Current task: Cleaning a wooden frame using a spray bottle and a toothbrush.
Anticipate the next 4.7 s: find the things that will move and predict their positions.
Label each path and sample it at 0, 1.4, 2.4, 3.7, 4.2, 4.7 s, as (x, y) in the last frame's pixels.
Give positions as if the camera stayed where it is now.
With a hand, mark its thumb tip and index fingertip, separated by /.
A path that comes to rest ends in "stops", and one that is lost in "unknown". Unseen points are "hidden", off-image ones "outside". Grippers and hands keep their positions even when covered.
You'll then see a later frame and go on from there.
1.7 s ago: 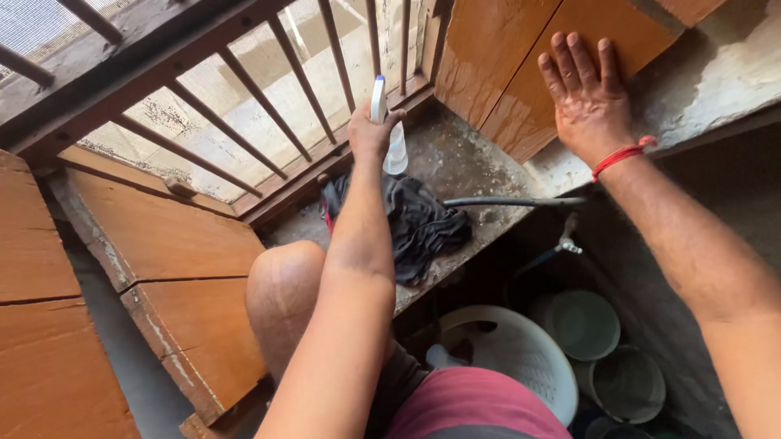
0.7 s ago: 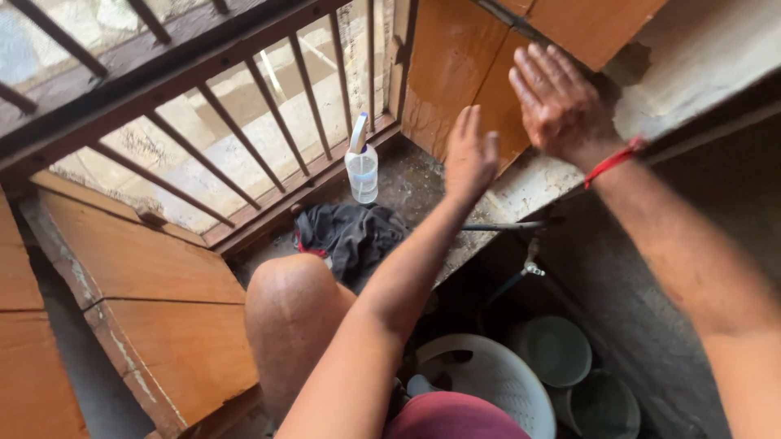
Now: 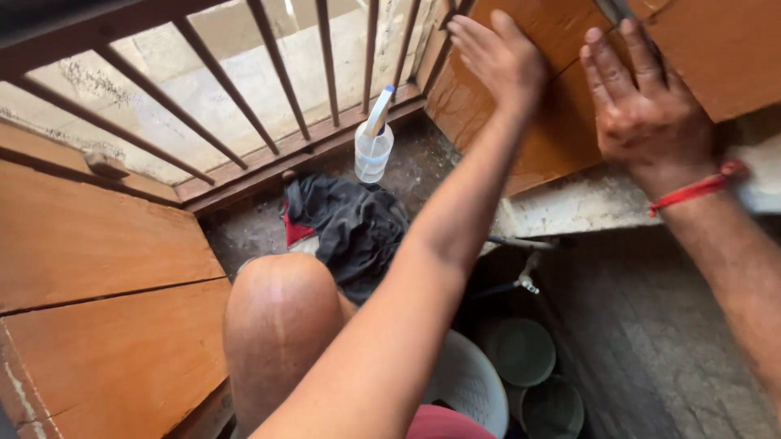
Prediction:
left hand: (522, 20)/(471, 16) (562, 64)/(511, 26) (588, 58)/(534, 24) (504, 27)/(457, 35) (509, 56)/(460, 45) (525, 87)/(474, 66)
right hand: (607, 89)/(591, 44) (609, 90)/(603, 42) (617, 89)/(613, 45) unknown

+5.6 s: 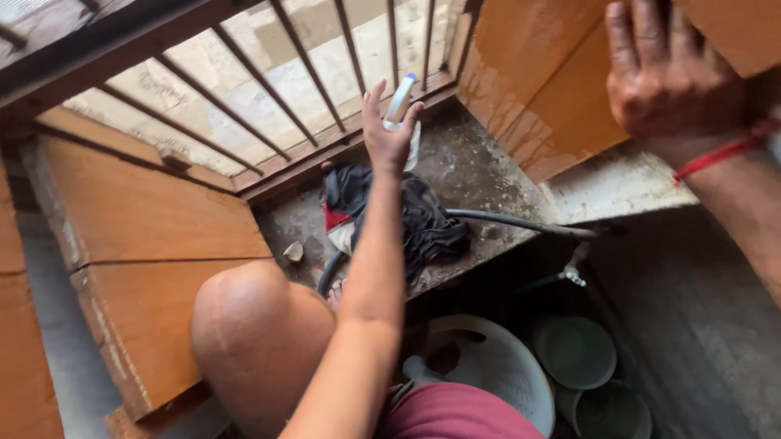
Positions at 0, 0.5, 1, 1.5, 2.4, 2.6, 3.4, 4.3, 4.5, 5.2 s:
clear spray bottle with white trigger: (404, 126) (430, 138) (430, 145) (474, 164) (443, 146) (430, 148) (458, 173) (459, 167) (462, 179) (454, 184)
left hand: (417, 103)/(374, 83) (450, 128)/(438, 119) (452, 135)/(439, 124) (497, 154)/(489, 135) (452, 96)/(446, 86) (445, 110)/(434, 103) (482, 138)/(467, 129) (479, 120)/(463, 122) (484, 133)/(469, 136) (478, 147)/(462, 142)
right hand: (635, 61)/(632, 6) (626, 58)/(625, 3) (631, 57)/(624, 3) (631, 55)/(631, 7) (626, 61)/(624, 7) (619, 57)/(625, 16) (625, 62)/(624, 7) (620, 60)/(622, 12) (623, 57)/(624, 10) (626, 53)/(627, 6)

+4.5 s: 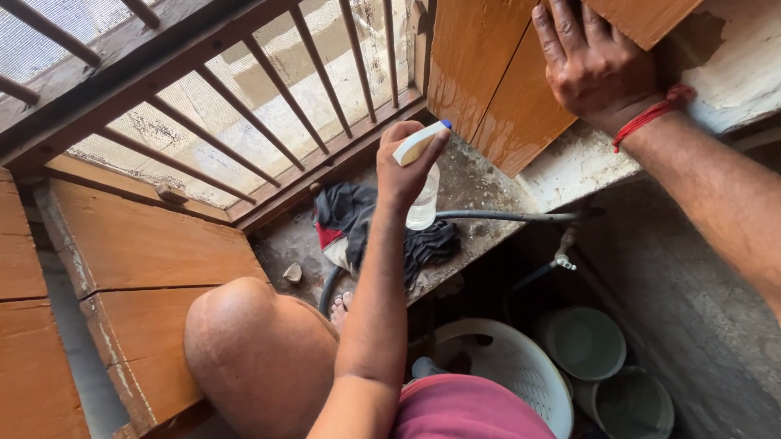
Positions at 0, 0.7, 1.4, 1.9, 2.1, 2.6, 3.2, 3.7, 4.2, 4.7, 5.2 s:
clear spray bottle with white trigger: (422, 178) (417, 184) (381, 182) (410, 187) (419, 180) (402, 178) (416, 183) (381, 152) (353, 149) stops
left hand: (445, 136)/(434, 141) (444, 150)/(431, 148) (398, 140)/(386, 149) (434, 149)/(421, 155) (437, 140)/(430, 148) (416, 136)/(410, 146) (445, 149)/(434, 162) (382, 123)/(379, 119) (372, 139)/(332, 136) (399, 130)/(377, 110) (374, 152)/(353, 133)
right hand: (557, 50)/(547, 10) (558, 46)/(548, 6) (557, 47)/(545, 6) (556, 46)/(547, 6) (554, 46)/(546, 5) (570, 58)/(576, 78) (569, 56)/(572, 66) (561, 57)/(555, 36) unknown

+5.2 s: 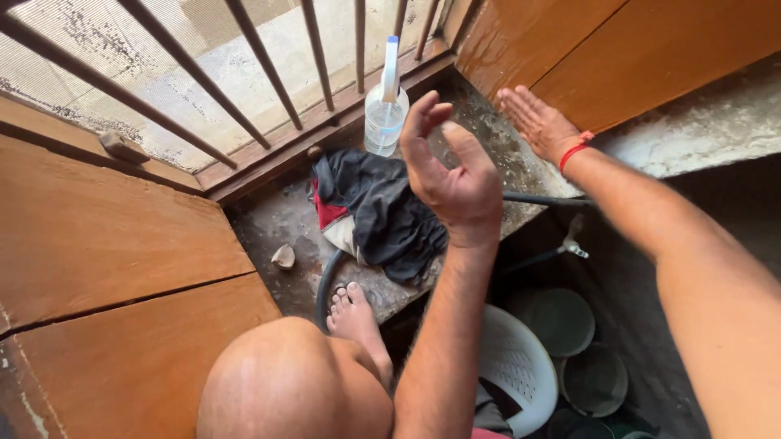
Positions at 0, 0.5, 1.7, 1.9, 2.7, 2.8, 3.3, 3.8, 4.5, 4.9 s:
left hand: (446, 127)/(425, 98) (430, 135)/(427, 110) (461, 179)/(458, 159) (453, 180)/(452, 161) (491, 182)/(496, 166) (485, 183)/(489, 166) (461, 169)/(462, 150) (471, 165)/(473, 144) (549, 189)/(555, 175) (561, 198)/(564, 184)
right hand: (520, 135)/(501, 100) (565, 152)/(545, 112) (531, 121)/(518, 65) (500, 120)/(483, 71) (509, 66)/outside (502, 74)/outside (447, 117)/(428, 71) (492, 120)/(474, 82) (420, 225)/(414, 220) (418, 158)/(390, 165)

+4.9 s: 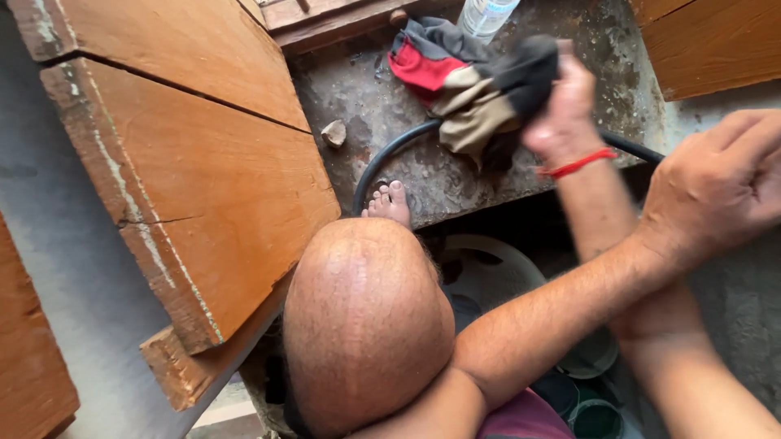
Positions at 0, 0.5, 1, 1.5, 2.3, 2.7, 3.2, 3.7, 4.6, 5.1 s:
black, red and beige cloth: (476, 88) (350, 117) (361, 129) stops
red and white toothbrush: hidden (474, 121) (469, 133) (537, 148) (568, 162) (728, 127) (704, 86) (694, 23) outside (636, 6)
left hand: (727, 142)/(747, 124) (570, 185)/(577, 173) (496, 222)/(498, 211) (621, 262)/(626, 249) outside (573, 162)/(574, 122) (488, 224)/(484, 159) (495, 225)/(478, 168) stops
right hand: (550, 46)/(515, 45) (386, 153)/(378, 145) (481, 156)/(487, 152) (515, 179)/(519, 172) (558, 188)/(557, 188) (721, 156)/(730, 150) (696, 119)/(698, 123) (681, 74)/(679, 79) (680, 26)/(685, 23) (638, 41)/(644, 35)

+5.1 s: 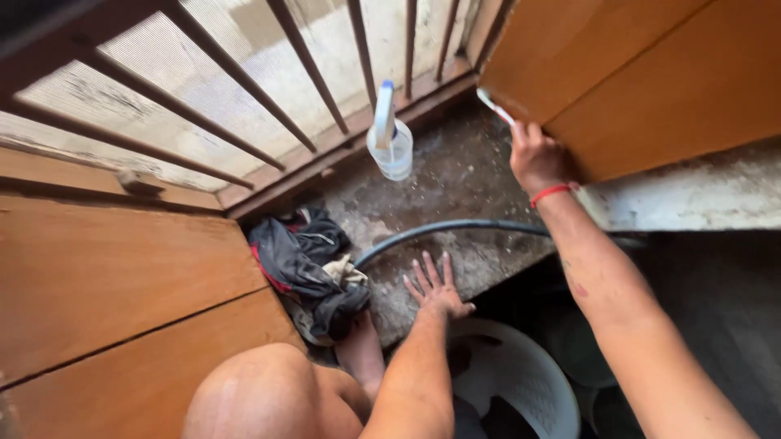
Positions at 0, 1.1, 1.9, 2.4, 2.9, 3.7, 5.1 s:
red and white toothbrush: (500, 112) (546, 57) (641, 25) (565, 53) (548, 127) (591, 163) (583, 201)
right hand: (525, 125)/(527, 119) (566, 98)/(569, 102) (655, 85)/(647, 101) (584, 97)/(588, 98) (578, 142)/(580, 145) (631, 188)/(627, 196) (614, 222)/(612, 223)

